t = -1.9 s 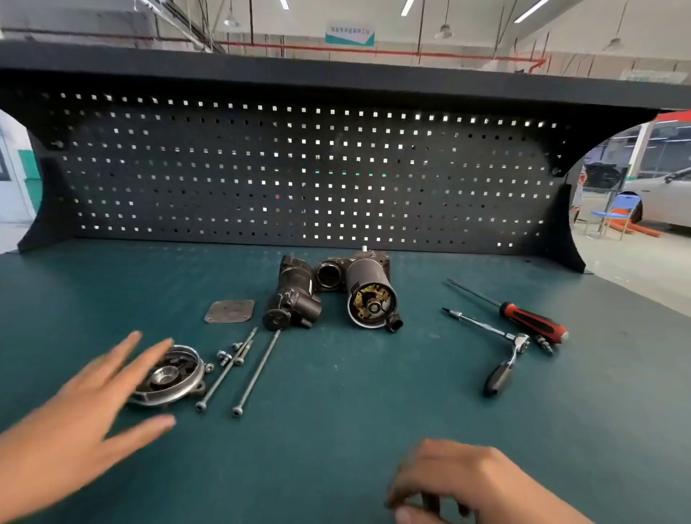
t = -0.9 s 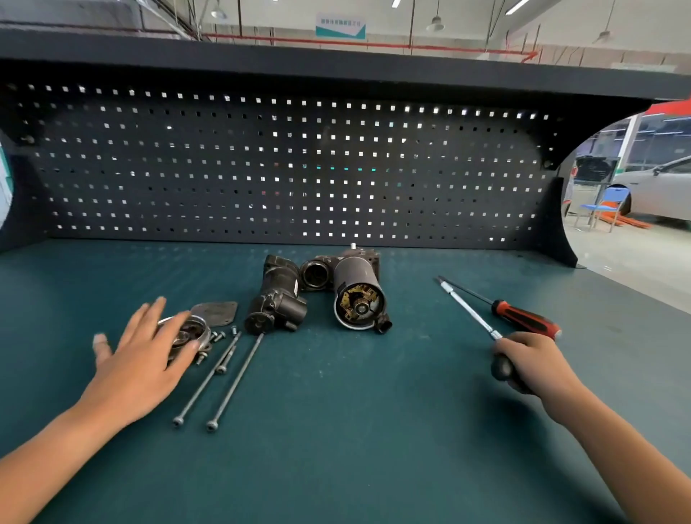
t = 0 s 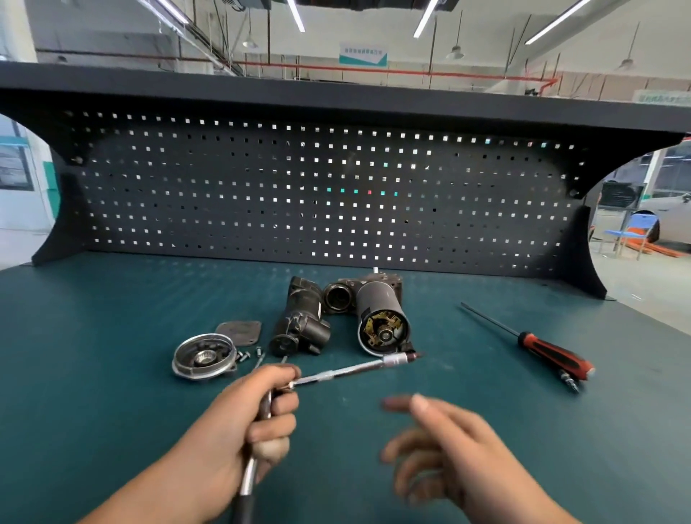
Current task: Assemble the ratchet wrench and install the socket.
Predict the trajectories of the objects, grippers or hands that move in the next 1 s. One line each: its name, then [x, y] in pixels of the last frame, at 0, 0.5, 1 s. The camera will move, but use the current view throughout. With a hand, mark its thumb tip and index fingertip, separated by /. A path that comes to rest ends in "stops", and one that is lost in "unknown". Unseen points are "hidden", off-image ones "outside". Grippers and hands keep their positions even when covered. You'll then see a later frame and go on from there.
ratchet wrench with extension bar: [283, 386] [304, 410] [287, 405]
socket with dark bit: [398, 359] [407, 418] [407, 442]
left hand: [303, 373]/[292, 380] [314, 392]/[316, 402] [322, 435]/[320, 428]
right hand: [388, 402]/[368, 415] [403, 416]/[383, 437] [381, 448]/[393, 461]

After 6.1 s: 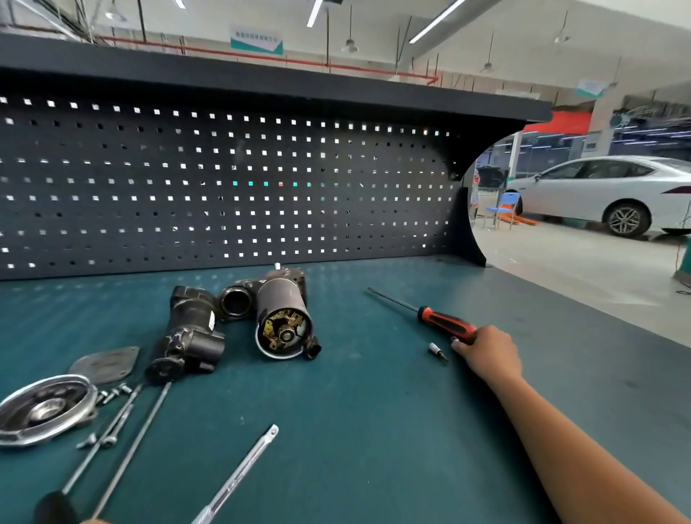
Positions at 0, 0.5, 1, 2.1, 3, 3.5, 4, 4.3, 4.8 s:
chrome socket with silver bit: hidden hidden hidden hidden [264, 493] [271, 468] [289, 451] [300, 436] [300, 436]

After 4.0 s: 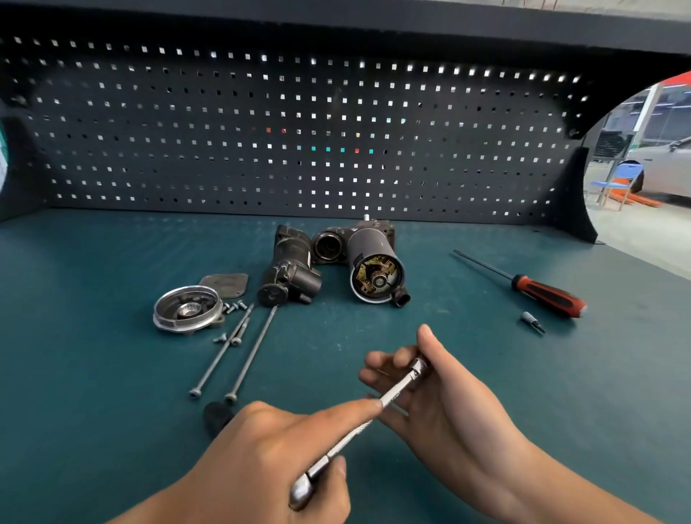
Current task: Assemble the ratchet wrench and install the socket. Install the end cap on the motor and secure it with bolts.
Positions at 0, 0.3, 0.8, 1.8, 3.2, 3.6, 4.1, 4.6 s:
ratchet wrench with extension bar: [309, 481] [323, 474] [328, 477] [313, 501] stops
round metal end cap: [189, 309] [189, 309] [189, 309] [189, 309] [267, 267] [301, 325] [312, 335] [323, 373]
chrome socket with silver bit: [419, 366] [424, 357] [415, 362] [370, 397] stops
left hand: [329, 470]/[397, 413] [345, 460]/[403, 404] [349, 466]/[394, 404] [331, 421]/[328, 392] [218, 275]/[256, 266] [269, 308]/[292, 314] [287, 330]/[316, 322] [303, 341]/[333, 337]
right hand: [419, 329]/[405, 371] [418, 321]/[403, 357] [398, 330]/[379, 363] [369, 397]/[367, 395] [368, 363]/[359, 359] [324, 336]/[321, 321] [327, 352]/[322, 344] [330, 362]/[334, 305]

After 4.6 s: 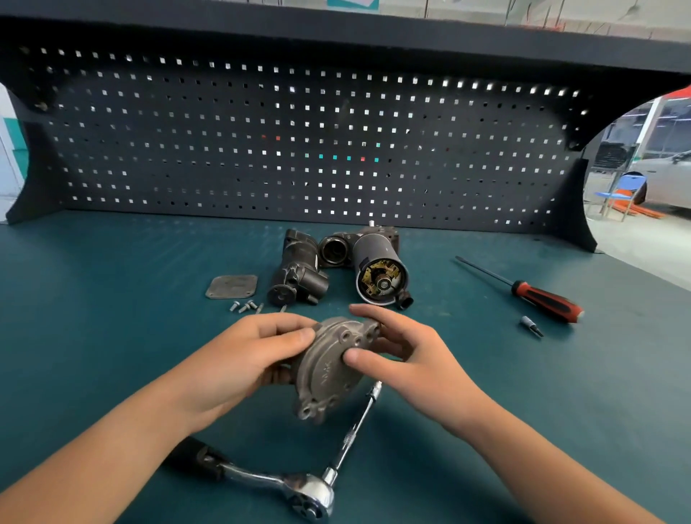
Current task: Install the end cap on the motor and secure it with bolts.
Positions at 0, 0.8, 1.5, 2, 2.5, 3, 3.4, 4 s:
round metal end cap: [333, 365] [393, 305] [381, 283] [391, 283] [400, 280] [382, 288] stops
left hand: [315, 334]/[342, 333] [376, 324]/[373, 329] [370, 274]/[366, 255] [364, 282]/[363, 262] [375, 283]/[384, 260] [366, 299]/[350, 290] [366, 295]/[350, 307] [366, 293]/[358, 310]
right hand: [339, 356]/[343, 303] [398, 307]/[407, 283] [387, 267]/[395, 222] [402, 295]/[412, 280] [394, 292]/[410, 249] [406, 277]/[406, 284] [399, 263]/[401, 265] [377, 276]/[392, 248]

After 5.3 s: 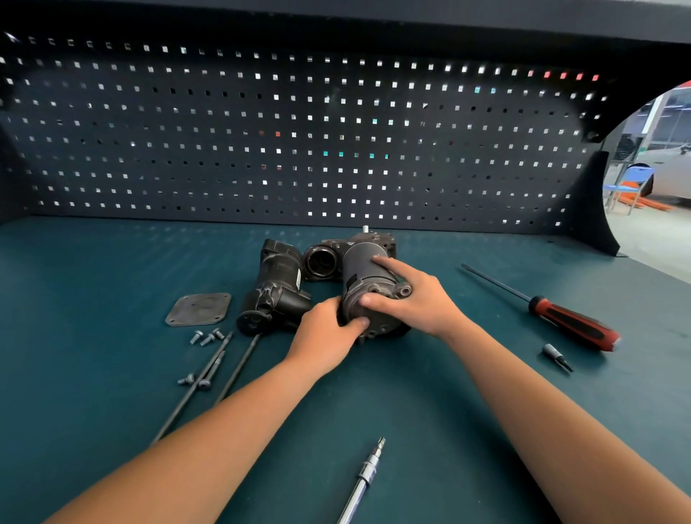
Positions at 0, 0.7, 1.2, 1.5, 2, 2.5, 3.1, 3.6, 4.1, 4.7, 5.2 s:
round metal end cap: [374, 307] [374, 307] [370, 308] [371, 309] [370, 310] [369, 309] [365, 308] [358, 302] stops
left hand: [364, 315]/[361, 302] [366, 324]/[358, 306] [364, 327]/[354, 303] [365, 298]/[362, 301] [358, 293]/[347, 309] [352, 310]/[332, 335] [346, 310]/[341, 325] [360, 330]/[341, 272] [356, 328]/[339, 274] [349, 319]/[336, 268] [350, 315]/[336, 269]
right hand: [356, 297]/[368, 256] [376, 318]/[397, 265] [367, 314]/[388, 276] [375, 294]/[387, 275] [367, 288]/[388, 271] [393, 280]/[383, 276] [374, 294]/[385, 276] [356, 322]/[380, 266] [357, 315]/[379, 271] [354, 320]/[374, 269] [349, 330]/[375, 258]

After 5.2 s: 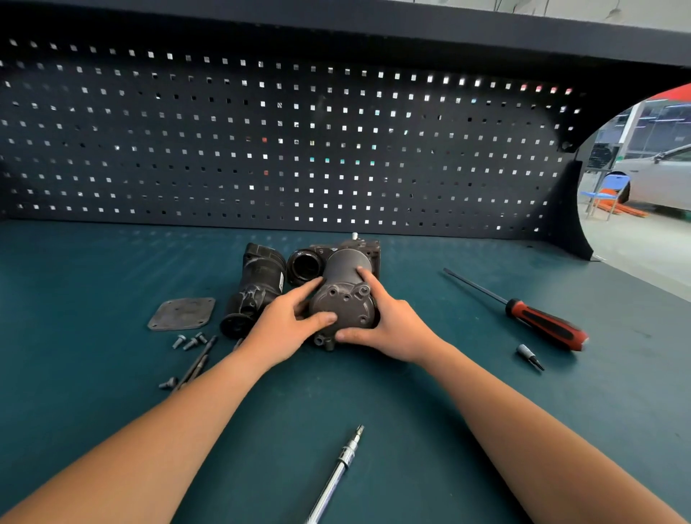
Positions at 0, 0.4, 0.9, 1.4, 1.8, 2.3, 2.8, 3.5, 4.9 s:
long steel bolt: [238, 345] [238, 345] [238, 345] [238, 345] [238, 345] [238, 345] [238, 345] hidden [307, 343]
left hand: [333, 318]/[320, 273] [331, 327]/[319, 275] [334, 324]/[321, 277] [334, 322]/[321, 278] [335, 321]/[321, 278] [332, 320]/[319, 278] [332, 320]/[319, 280] [315, 290]/[303, 254] [300, 363]/[278, 390]
right hand: [332, 334]/[358, 262] [335, 332]/[357, 258] [340, 303]/[357, 259] [342, 303]/[358, 260] [339, 328]/[360, 263] [340, 327]/[358, 263] [340, 318]/[359, 262] [340, 316]/[359, 264] [336, 335]/[374, 299]

